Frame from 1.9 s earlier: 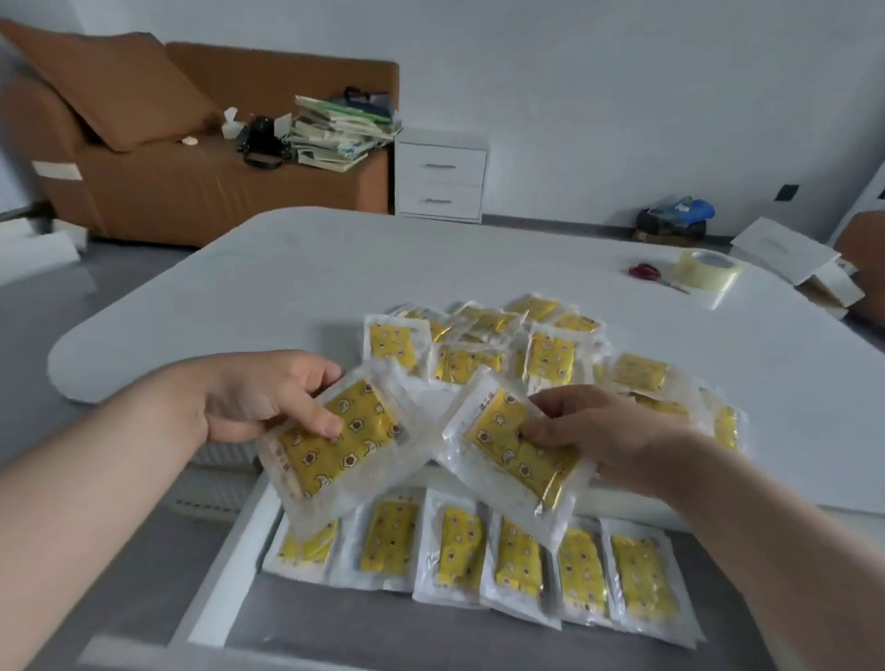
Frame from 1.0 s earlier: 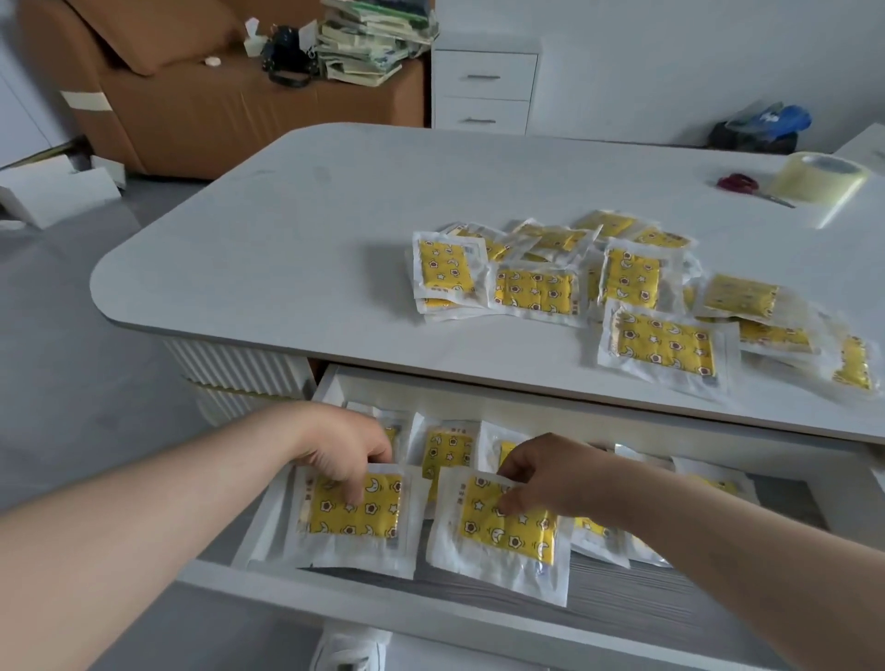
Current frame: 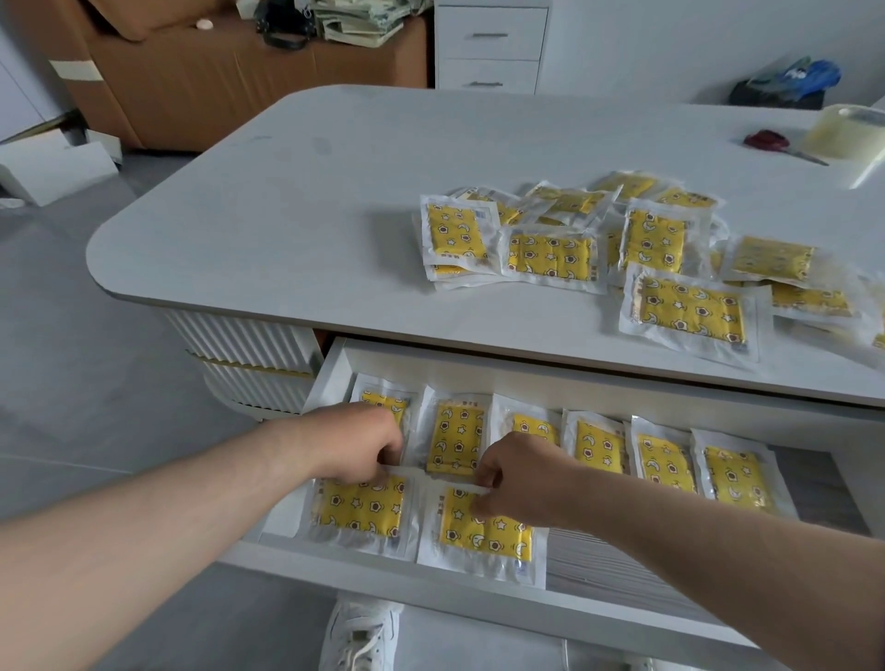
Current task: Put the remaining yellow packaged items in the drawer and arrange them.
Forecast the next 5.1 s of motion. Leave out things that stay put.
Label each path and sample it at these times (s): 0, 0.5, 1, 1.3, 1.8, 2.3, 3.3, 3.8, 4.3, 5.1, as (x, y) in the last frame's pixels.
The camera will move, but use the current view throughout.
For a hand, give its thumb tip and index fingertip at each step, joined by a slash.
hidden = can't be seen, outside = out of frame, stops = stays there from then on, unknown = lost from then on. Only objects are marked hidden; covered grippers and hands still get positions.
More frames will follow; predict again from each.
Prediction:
yellow patterned packet: (456, 231) (456, 231) (456, 231) (456, 231) (456, 231) (456, 232) (428, 230) (434, 199) (468, 210) (514, 237)
yellow patterned packet: (691, 311) (691, 311) (691, 311) (691, 311) (691, 311) (680, 309) (693, 277) (715, 242) (652, 243) (697, 207)
left hand: (386, 477)/(389, 474) (389, 478)/(394, 467) (380, 499)/(410, 487) (386, 498)/(416, 486) (508, 292)/(496, 307) (450, 219)/(418, 236) (430, 234)/(418, 223) (437, 195)/(430, 192) (476, 197)/(470, 189) (529, 219)/(539, 212)
right hand: (469, 505)/(478, 492) (475, 495)/(477, 480) (496, 526)/(467, 492) (493, 527)/(466, 493) (673, 310)/(664, 311) (682, 324)/(673, 269) (692, 272)/(705, 260) (706, 238)/(720, 239) (677, 229)/(693, 233) (700, 206)/(715, 176)

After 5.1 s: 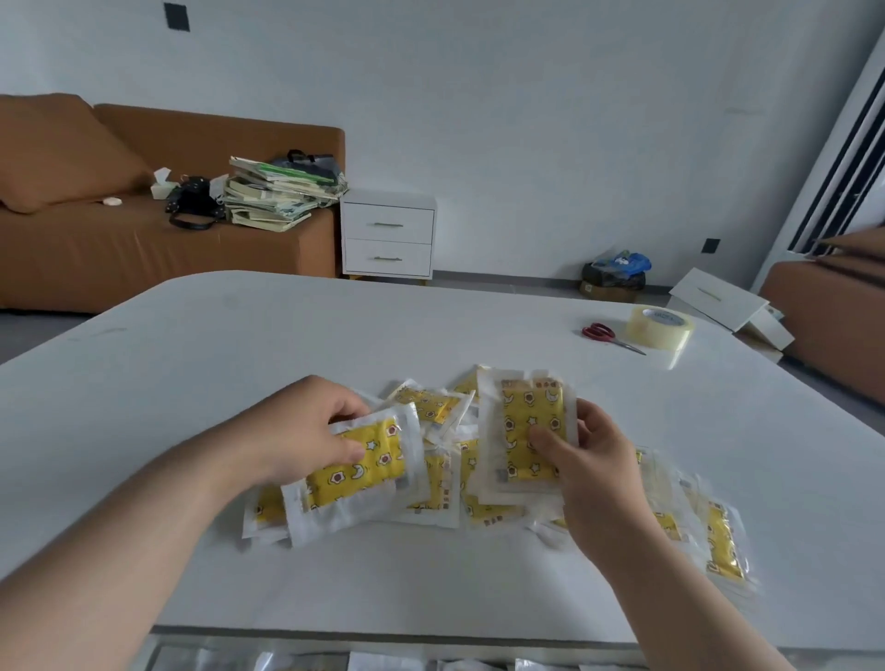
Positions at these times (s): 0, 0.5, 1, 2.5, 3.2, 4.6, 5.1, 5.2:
yellow patterned packet: (355, 468) (409, 506) (410, 510) outside outside outside outside outside
yellow patterned packet: (530, 430) (559, 428) (553, 433) outside outside outside outside outside
left hand: (367, 451)/(376, 446) (437, 489)/(436, 458) (438, 520)/(417, 467) outside outside outside outside outside
right hand: (530, 432)/(536, 407) (554, 425)/(561, 403) (548, 430)/(556, 405) outside outside outside outside outside

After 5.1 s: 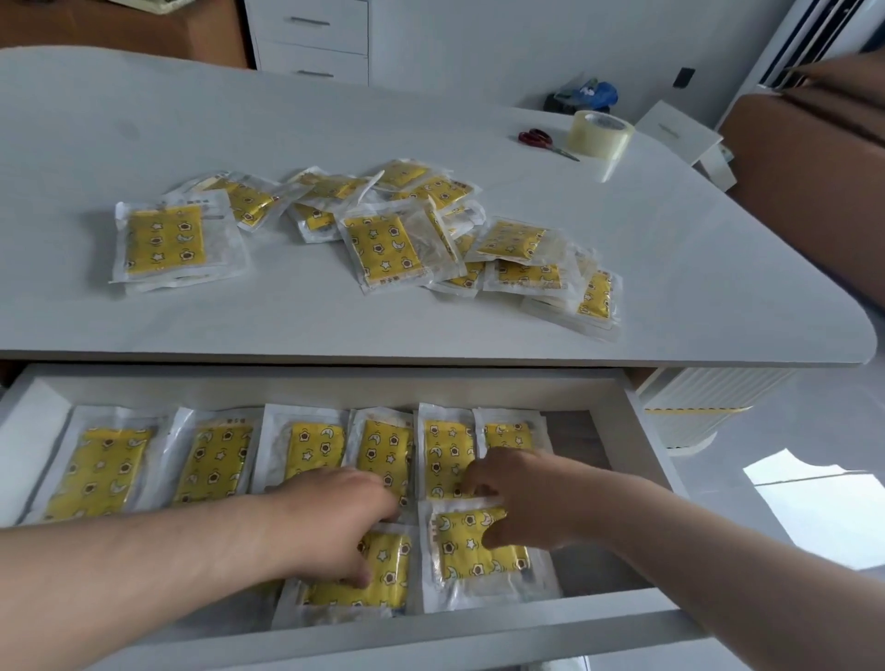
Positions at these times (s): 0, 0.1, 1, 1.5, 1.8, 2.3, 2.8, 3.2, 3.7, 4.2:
yellow patterned packet: (355, 573) (356, 576) (355, 573) (356, 570) (354, 567) (345, 533) hidden hidden hidden hidden
yellow patterned packet: (480, 546) (482, 548) (484, 549) (484, 549) (484, 547) (479, 525) hidden hidden hidden hidden
yellow patterned packet: (383, 248) (383, 248) (383, 248) (383, 248) (383, 248) (383, 248) (383, 248) (388, 250) (375, 264) (354, 240)
yellow patterned packet: (510, 239) (510, 239) (510, 239) (510, 239) (510, 239) (510, 239) (510, 239) (507, 237) (515, 245) (502, 257)
left hand: (382, 572)/(403, 504) (380, 574)/(395, 511) (354, 590)/(427, 521) (359, 587)/(426, 518) (350, 581)/(409, 538) (426, 424)/(439, 385) (392, 211)/(382, 205) (408, 251)/(403, 244) (391, 266)/(342, 226) (359, 243)/(338, 223)
right hand: (478, 542)/(462, 491) (473, 547)/(460, 496) (475, 564)/(439, 502) (477, 561)/(452, 511) (477, 563)/(443, 515) (472, 428)/(456, 403) (517, 203)/(510, 200) (521, 245)/(501, 245) (505, 244)/(545, 256) (504, 246)/(546, 241)

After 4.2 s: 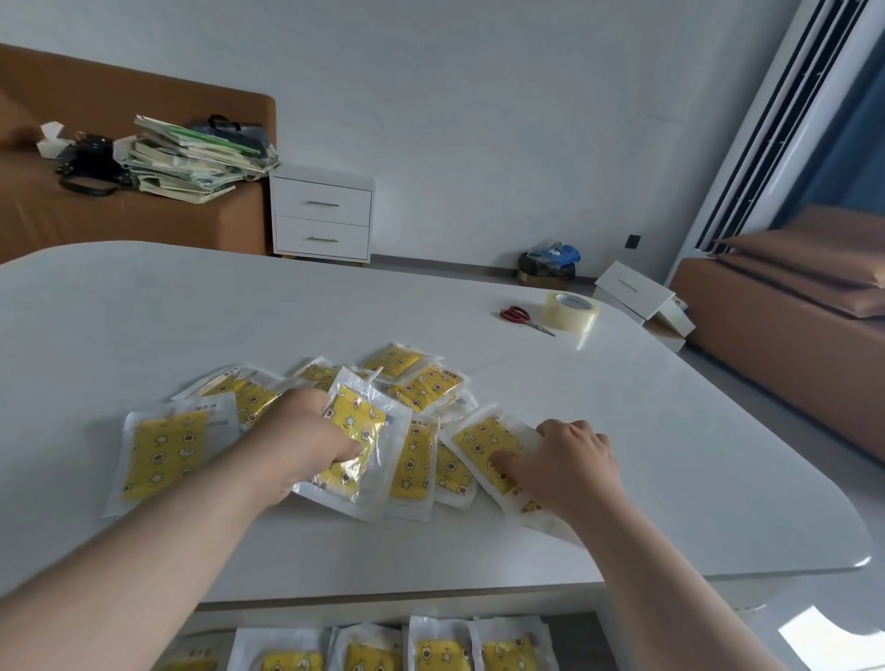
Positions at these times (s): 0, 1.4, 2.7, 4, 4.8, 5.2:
yellow patterned packet: (351, 443) (387, 439) (353, 427) outside outside outside
yellow patterned packet: (494, 451) (540, 468) (544, 438) outside outside outside
left hand: (356, 449)/(337, 425) (398, 450)/(355, 408) (369, 435)/(377, 408) outside outside outside/(15, 626)
right hand: (495, 449)/(534, 436) (544, 459)/(571, 460) (543, 449)/(538, 424) outside outside outside/(212, 624)

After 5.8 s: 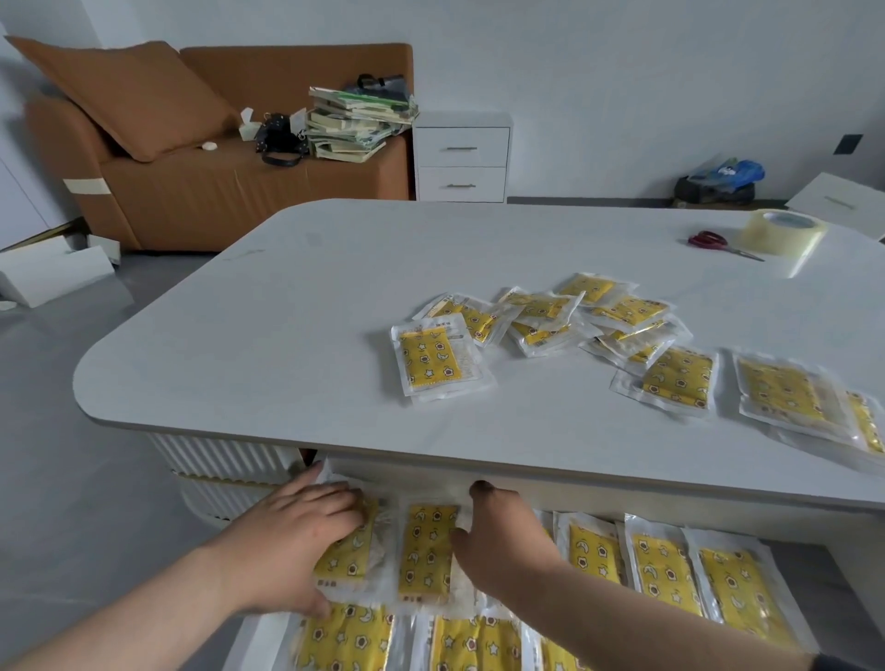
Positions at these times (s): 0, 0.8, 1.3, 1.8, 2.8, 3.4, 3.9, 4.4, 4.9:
yellow patterned packet: (350, 542) (351, 542) (351, 541) (354, 543) (352, 544) (355, 521) stops
yellow patterned packet: (429, 551) (431, 541) (428, 541) (430, 542) (430, 542) (431, 518) stops
yellow patterned packet bunch: (430, 356) (430, 356) (430, 356) (430, 356) (430, 356) (430, 356) (437, 351) (424, 344) (393, 322)
left hand: (349, 603)/(379, 498) (353, 575)/(386, 486) (352, 579)/(386, 487) (365, 586)/(392, 490) (377, 591)/(389, 489) (440, 434)/(437, 418) (441, 340)/(396, 343) (428, 360)/(396, 345) (391, 341)/(397, 329)
right hand: (465, 518)/(467, 502) (432, 585)/(429, 515) (428, 596)/(423, 517) (430, 629)/(414, 520) (434, 553)/(434, 523) (544, 432)/(519, 421) (550, 342)/(542, 340) (553, 349)/(544, 343) (536, 314)/(527, 314)

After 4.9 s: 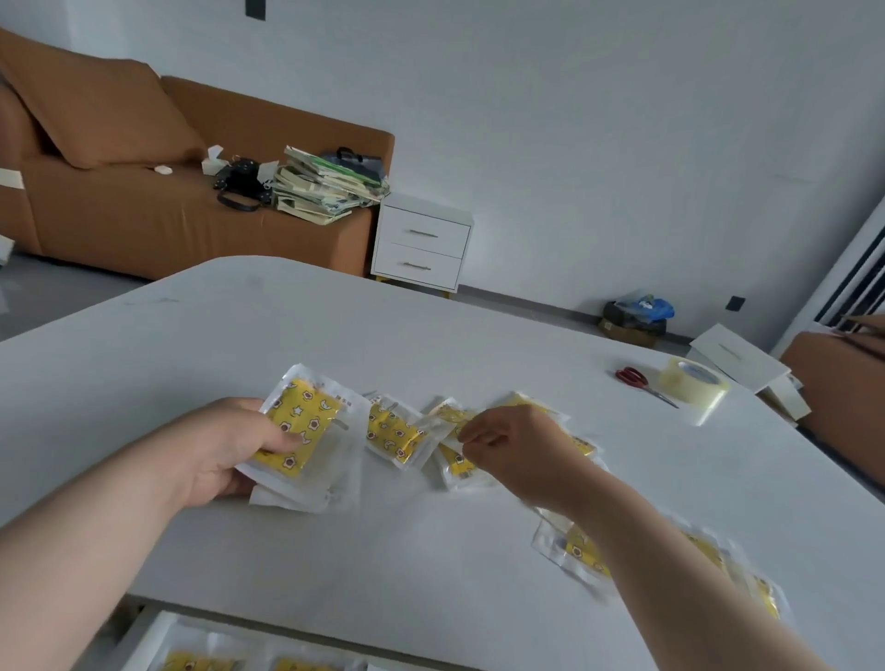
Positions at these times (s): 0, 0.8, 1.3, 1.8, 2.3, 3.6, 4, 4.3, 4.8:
yellow patterned packet bunch: (303, 430) (288, 419) (283, 420) (282, 418) (285, 419) outside outside outside outside
yellow patterned packet: (454, 422) (464, 426) (486, 413) (396, 421) (387, 428) outside outside outside outside
left hand: (295, 451)/(307, 437) (290, 435)/(302, 422) (284, 434)/(295, 418) (284, 430)/(294, 416) (283, 432)/(292, 420) outside outside unknown
right hand: (466, 446)/(457, 445) (461, 420)/(482, 396) (501, 382)/(495, 385) (407, 388)/(404, 391) (366, 439)/(396, 423) outside outside outside outside

